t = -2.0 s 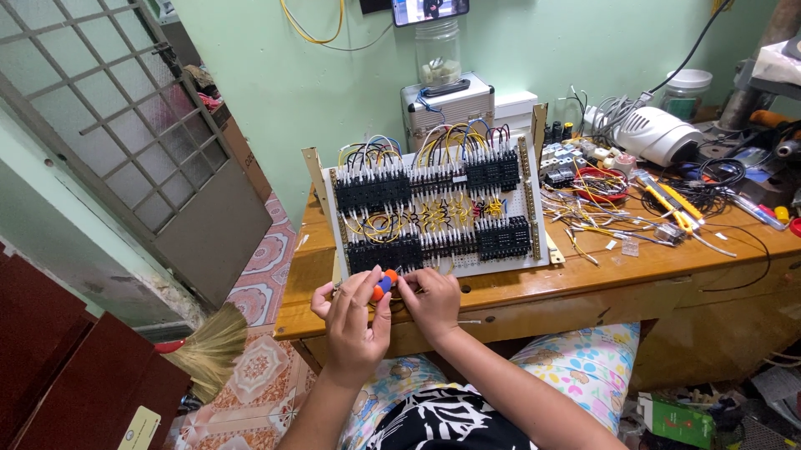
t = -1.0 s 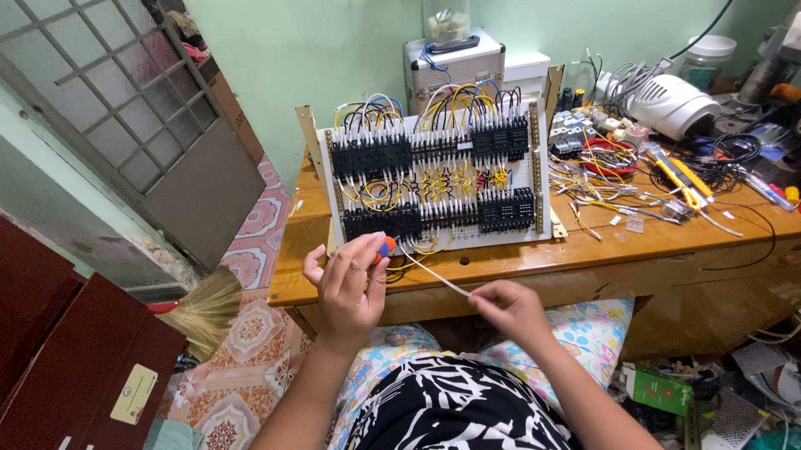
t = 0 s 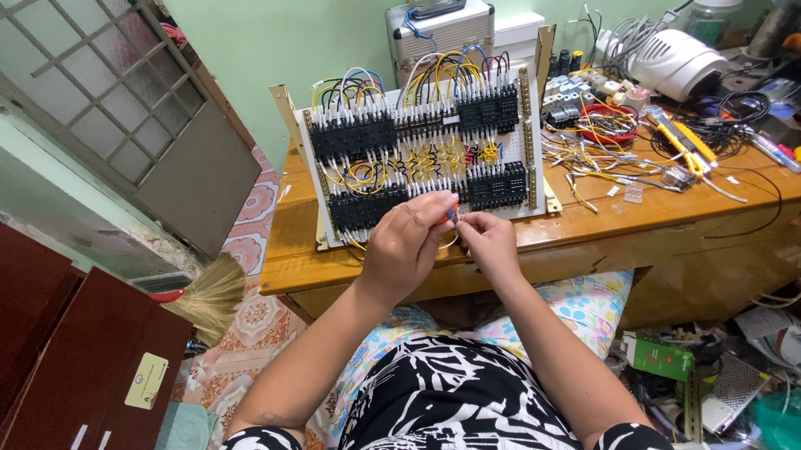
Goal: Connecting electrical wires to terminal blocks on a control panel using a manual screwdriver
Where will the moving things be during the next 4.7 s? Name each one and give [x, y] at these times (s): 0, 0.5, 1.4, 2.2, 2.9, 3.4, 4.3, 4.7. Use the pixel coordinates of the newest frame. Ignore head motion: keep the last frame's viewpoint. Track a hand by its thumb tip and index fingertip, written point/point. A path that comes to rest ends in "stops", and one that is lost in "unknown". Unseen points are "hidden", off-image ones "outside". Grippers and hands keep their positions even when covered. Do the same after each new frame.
orange and blue screwdriver: [452, 211] [462, 214] [457, 204] [467, 221] hidden hidden hidden [455, 211]
left hand: [454, 224]/[456, 199] [459, 224]/[467, 203] [458, 214]/[458, 189] [482, 223]/[488, 187] [460, 222]/[475, 197] [461, 226]/[477, 203] [461, 222]/[478, 195] [466, 226]/[480, 207]

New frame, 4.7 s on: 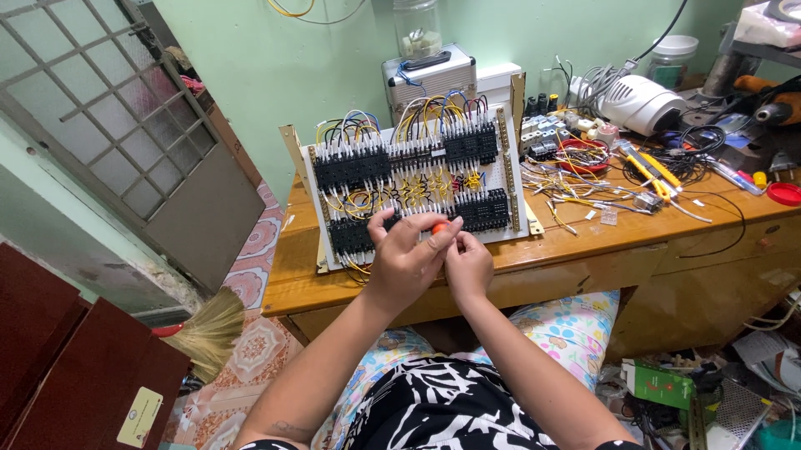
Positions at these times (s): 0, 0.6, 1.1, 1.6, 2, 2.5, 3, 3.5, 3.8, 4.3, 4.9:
orange and blue screwdriver: [439, 228] [444, 232] [448, 236] [437, 224] [322, 257] [352, 292] [372, 297] [416, 245] [436, 230] [447, 229] [455, 235]
left hand: [450, 242]/[460, 223] [446, 237]/[455, 210] [452, 240]/[461, 215] [440, 239]/[453, 222] [306, 272]/[291, 255] [333, 302]/[318, 283] [353, 307]/[339, 287] [409, 264]/[403, 247] [435, 246]/[434, 228] [447, 247]/[450, 231] [454, 252]/[468, 238]

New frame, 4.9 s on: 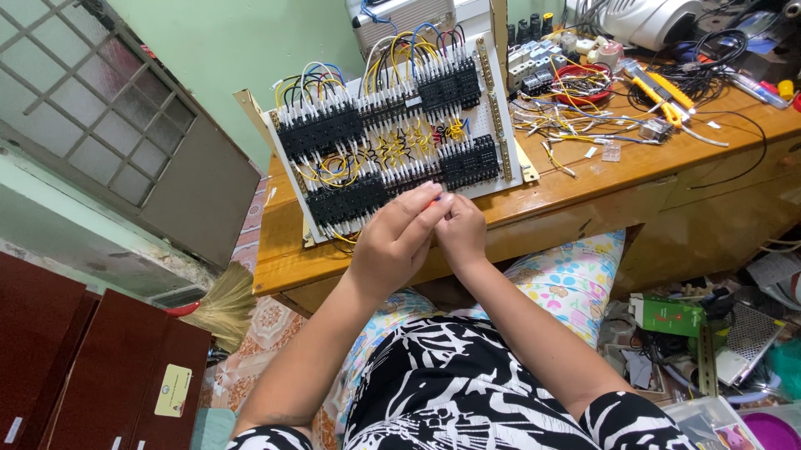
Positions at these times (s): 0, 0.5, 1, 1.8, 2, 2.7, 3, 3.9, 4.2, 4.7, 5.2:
left hand: [438, 215]/[451, 199] [427, 202]/[439, 180] [434, 198]/[442, 152] [436, 184]/[445, 151] [440, 185]/[433, 168] [442, 194]/[443, 171] [443, 189]/[443, 156] [433, 192]/[428, 171] [440, 191]/[447, 156] [446, 184]/[443, 153] [450, 181]/[447, 158]
right hand: [438, 199]/[437, 207] [435, 203]/[435, 208] [438, 201]/[433, 201] [439, 200]/[436, 198] [441, 200]/[439, 205] [444, 193]/[438, 208] [439, 191]/[436, 204] [435, 188]/[432, 199] [438, 185]/[434, 187] [438, 186]/[434, 196] [443, 187]/[435, 194]

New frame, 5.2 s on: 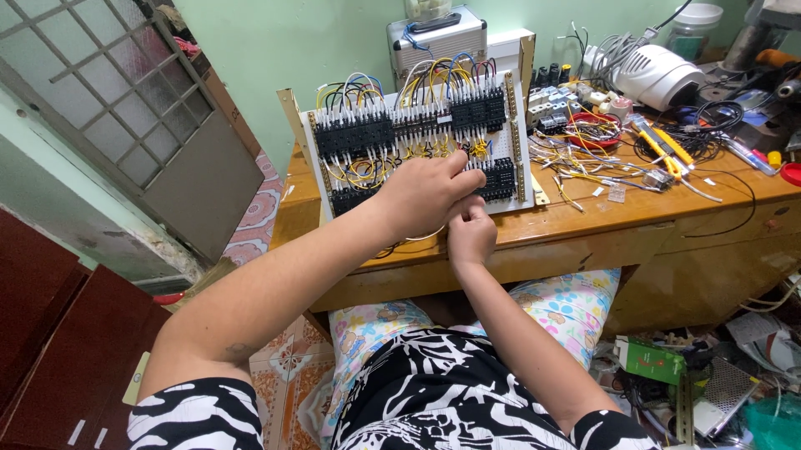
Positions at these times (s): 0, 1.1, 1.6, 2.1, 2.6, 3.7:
orange and blue screwdriver: hidden [295, 174] [287, 196] [277, 209] [273, 205] [290, 205]
short white wire: [424, 238] [417, 238] [401, 237] [415, 234] stops
left hand: [478, 200]/[477, 179] [260, 194]/[252, 175] [280, 216]/[292, 216] [263, 233]/[284, 226] [259, 231]/[284, 224] [277, 227]/[304, 226]
right hand: [460, 208]/[451, 214] [449, 220]/[457, 214] [425, 234]/[420, 224] [421, 248]/[419, 223] [572, 159]/[585, 149] [494, 155]/[495, 158]

